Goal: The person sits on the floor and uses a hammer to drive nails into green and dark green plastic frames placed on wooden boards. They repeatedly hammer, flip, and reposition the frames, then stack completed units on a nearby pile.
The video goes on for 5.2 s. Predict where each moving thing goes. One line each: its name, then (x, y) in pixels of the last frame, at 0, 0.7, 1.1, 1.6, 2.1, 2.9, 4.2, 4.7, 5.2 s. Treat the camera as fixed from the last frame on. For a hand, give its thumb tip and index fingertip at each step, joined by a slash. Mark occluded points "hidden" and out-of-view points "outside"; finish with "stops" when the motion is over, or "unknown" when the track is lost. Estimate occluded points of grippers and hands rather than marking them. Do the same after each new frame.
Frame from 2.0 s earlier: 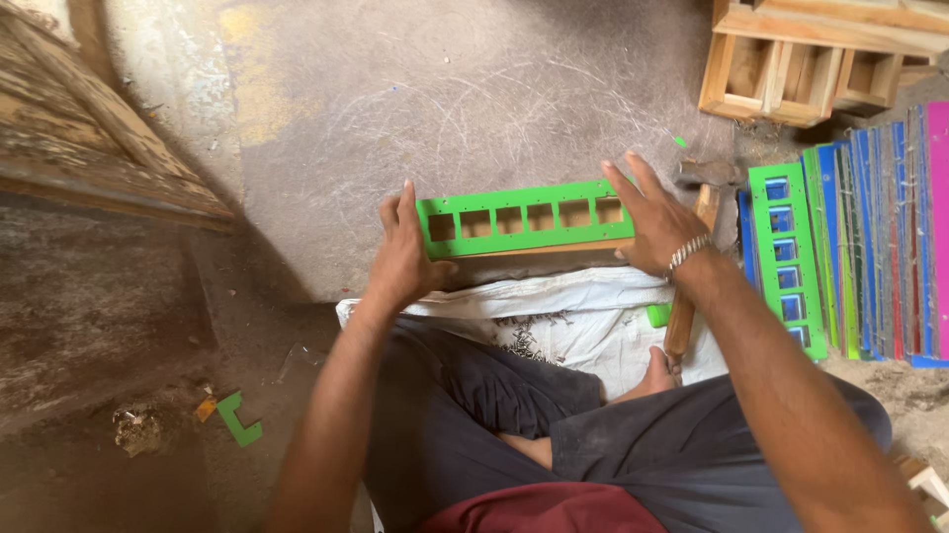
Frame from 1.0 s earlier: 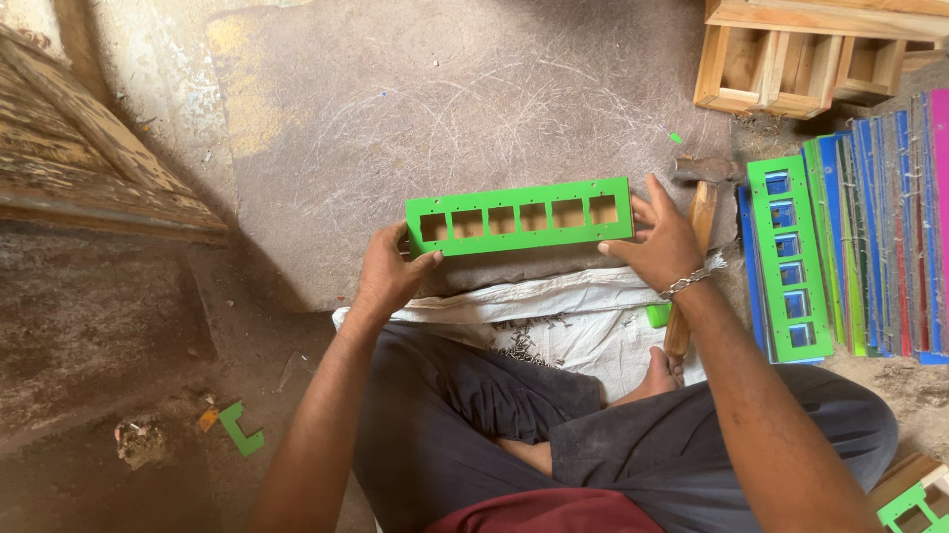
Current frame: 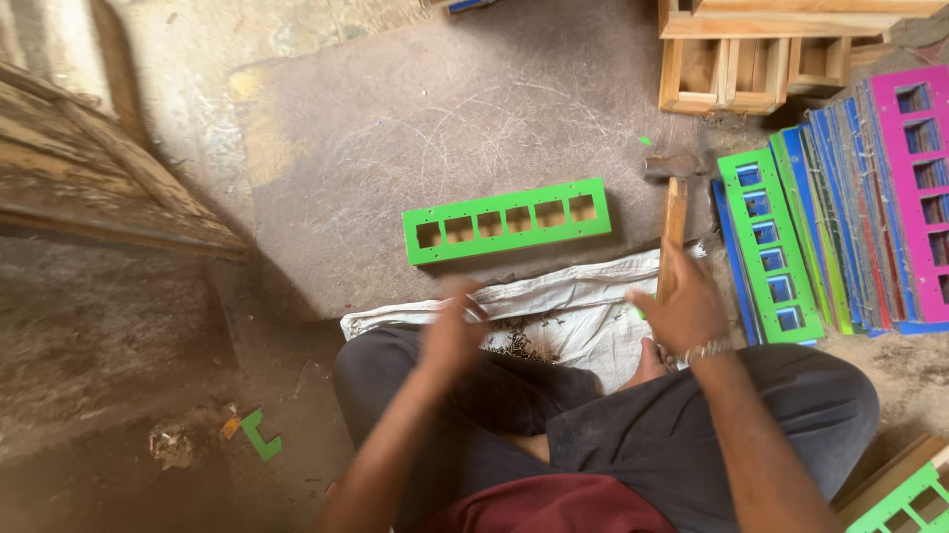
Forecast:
wooden-handled hammer: (673, 234) (691, 249) (691, 250) (681, 237) (690, 215) (657, 219) (624, 228) (611, 231) (614, 223)
small dark nail: hidden hidden (548, 345) (563, 196) (578, 181) (582, 181) (568, 187) hidden hidden
left hand: (482, 318)/(481, 289) (530, 350)/(531, 347) (551, 352)/(550, 340) (561, 212)/(564, 198) (576, 185)/(577, 181) (572, 191)/(578, 180) (560, 192)/(540, 171) (553, 186)/(540, 166) (552, 187)/(533, 159)
right hand: (630, 299)/(670, 242) (650, 309)/(709, 263) (656, 299)/(711, 257) (643, 282)/(684, 245) (656, 260)/(656, 243) (640, 281)/(677, 234) (622, 291)/(641, 239) (610, 282)/(625, 236) (613, 279)/(628, 232)

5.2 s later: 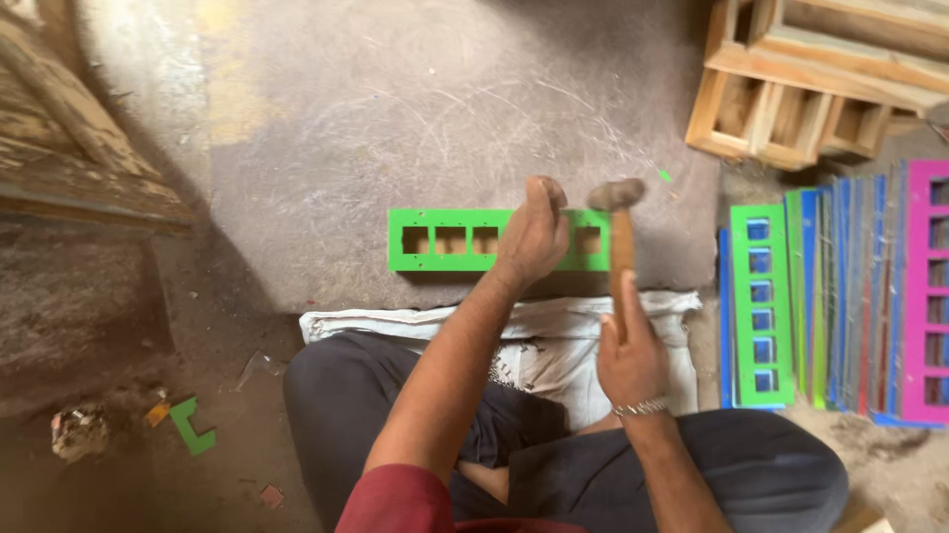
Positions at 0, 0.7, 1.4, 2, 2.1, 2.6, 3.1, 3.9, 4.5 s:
green six-hole frame on wooden box: (501, 241) (501, 241) (562, 254) (572, 252) stops
wooden-handled hammer: (623, 266) (671, 320) (693, 331) (695, 352) (697, 359) (700, 357) (701, 344) (701, 331) (621, 325)
small dark nail: hidden hidden hidden hidden hidden hidden (488, 242) (495, 221) (495, 224)
left hand: (561, 206)/(548, 172) (581, 205)/(577, 171) (468, 284)/(478, 208) (533, 373)/(536, 357) (536, 372)/(537, 361) (540, 382)/(540, 377) (485, 253)/(488, 240) (488, 225)/(492, 221) (488, 231)/(492, 224)
right hand: (604, 318)/(632, 275) (643, 349)/(689, 308) (670, 343)/(706, 311) (672, 356)/(681, 349) (674, 359)/(683, 349) (676, 359)/(684, 351) (676, 350)/(685, 345) (689, 336)/(694, 327) (596, 372)/(639, 322)

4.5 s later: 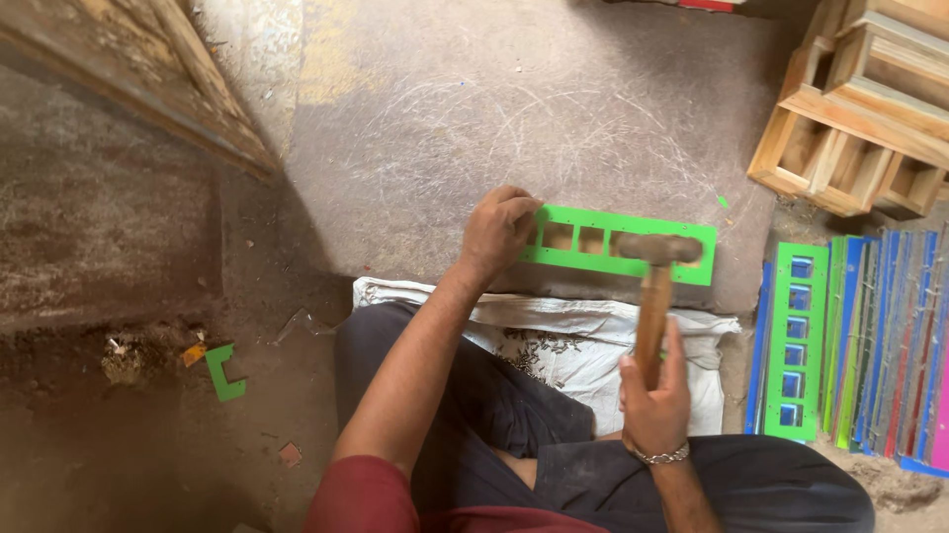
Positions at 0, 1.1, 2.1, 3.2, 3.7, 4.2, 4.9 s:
green six-hole frame on wooden box: (608, 243) (608, 243) (608, 243) (593, 243) (574, 199) (559, 199) (546, 216)
wooden-handled hammer: (652, 318) (580, 259) (586, 239) (710, 334) (726, 354) (716, 344) (669, 291)
left hand: (533, 212)/(538, 205) (528, 208)/(508, 186) (511, 201)/(500, 183) (540, 269)/(549, 206) (587, 318)/(595, 271) (592, 232)/(586, 162) (586, 240)/(567, 174)
right hand: (624, 361)/(670, 318) (574, 310)/(593, 256) (575, 292)/(599, 245) (679, 367)/(732, 330) (698, 365)/(747, 337) (685, 358)/(736, 326) (647, 329)/(679, 284)

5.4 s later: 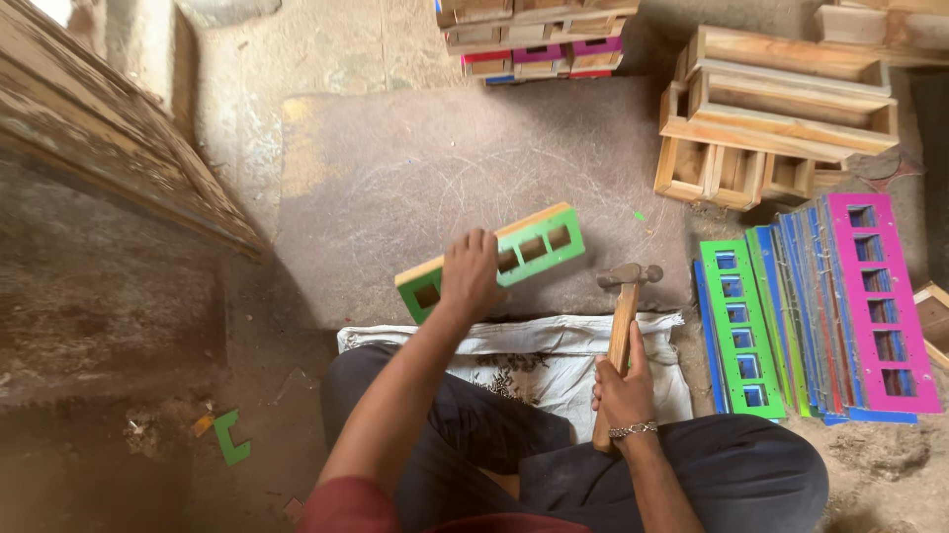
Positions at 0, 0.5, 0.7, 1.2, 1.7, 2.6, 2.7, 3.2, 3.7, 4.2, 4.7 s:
green six-hole frame on wooden box: (491, 264) (505, 269) (507, 270) (500, 264) (487, 268) (473, 271) stops
wooden-handled hammer: (618, 343) (577, 314) (547, 312) (594, 316) (630, 330) (607, 335) (600, 338) (620, 334) (617, 319) (615, 310) (602, 305)
small dark nail: hidden hidden hidden hidden hidden hidden hidden (522, 331) (530, 226) (540, 223) (538, 225)
left hand: (505, 293)/(487, 246) (522, 284)/(491, 271) (522, 282)/(491, 274) (505, 283)/(487, 251) (499, 292)/(495, 237) (505, 378)/(507, 375) (505, 381)/(511, 377) (521, 335)/(519, 327) (525, 234)/(530, 225) (534, 230)/(536, 225) (534, 229)/(534, 227)
right hand: (596, 360)/(634, 322) (571, 368)/(590, 318) (550, 367)/(557, 314) (579, 360)/(607, 312) (612, 339)/(644, 306) (592, 359)/(627, 312) (584, 356)/(618, 307) (601, 350)/(634, 314) (598, 332)/(631, 300) (597, 322)/(628, 293) (580, 333)/(615, 291)

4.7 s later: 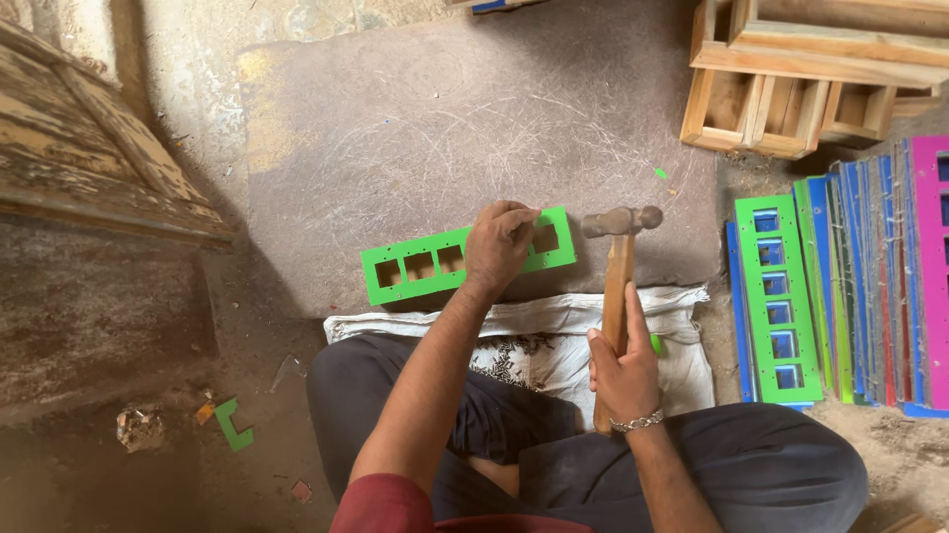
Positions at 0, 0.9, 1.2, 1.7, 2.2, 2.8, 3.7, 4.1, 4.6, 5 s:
green six-hole frame on wooden box: (469, 256) (469, 256) (469, 256) (469, 256) (469, 256) (469, 256) (469, 256) (469, 256) (565, 251) (576, 236)
wooden-handled hammer: (614, 303) (575, 264) (579, 266) (574, 267) (608, 246) (598, 261) (582, 266) (665, 340) (690, 341) (690, 345)
left hand: (534, 220)/(534, 217) (531, 220)/(503, 193) (530, 222)/(503, 197) (529, 221)/(500, 196) (513, 218)/(494, 189) (507, 215)/(493, 192) (510, 220)/(495, 197) (503, 265)/(482, 215) (491, 313)/(463, 240) (546, 400)/(549, 374)
right hand: (589, 337)/(629, 286) (573, 315)/(582, 261) (576, 314)/(585, 261) (577, 318)/(581, 264) (588, 309)/(614, 278) (569, 294)/(591, 254) (574, 311)/(590, 257) (642, 352)/(678, 309) (668, 348)/(708, 314) (667, 346)/(713, 316)

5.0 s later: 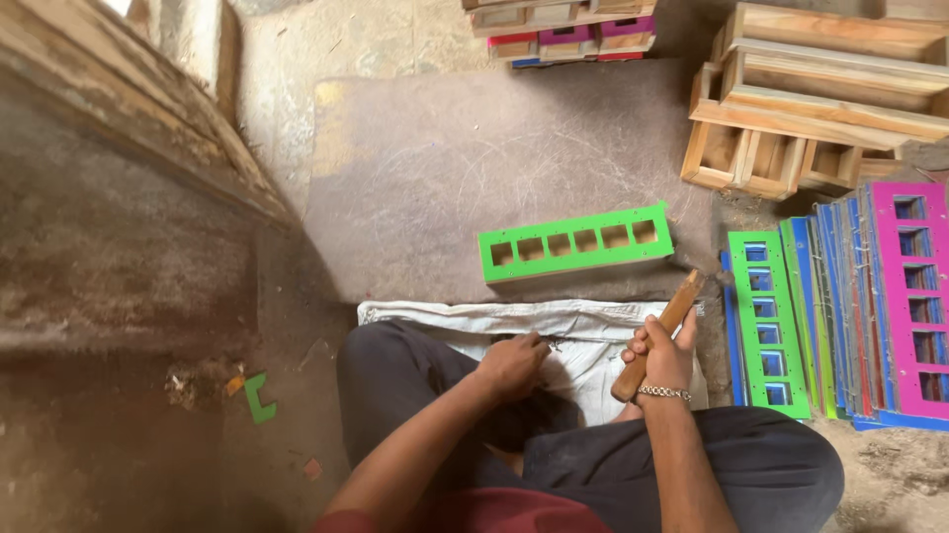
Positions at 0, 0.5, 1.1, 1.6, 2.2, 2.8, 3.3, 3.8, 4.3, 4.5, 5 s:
wooden-handled hammer: (669, 320) (667, 320) (669, 315) (668, 308) (670, 298) (604, 274) (544, 251) (538, 244) (534, 244) (544, 241) (527, 241)
small dark nail: hidden hidden (537, 323) (500, 228) (507, 212) (507, 210) (503, 213) (502, 211) (503, 214) (502, 212) hidden
left hand: (540, 369)/(544, 347) (536, 364)/(535, 358) (539, 328)/(540, 322) (497, 233)/(500, 228) (502, 215)/(503, 212) (504, 217)/(505, 211) (499, 217)/(486, 193) (499, 220)/(477, 194) (498, 220)/(476, 197) (493, 216)/(475, 194) (474, 201)/(483, 197)
right hand: (650, 316)/(690, 299) (649, 322)/(692, 305) (650, 316)/(693, 301) (649, 308)/(691, 295) (646, 300)/(689, 282) (587, 316)/(620, 273) (542, 296)/(553, 247) (538, 289)/(543, 241) (538, 291)/(543, 242) (542, 284)/(557, 236) (533, 282)/(542, 242)

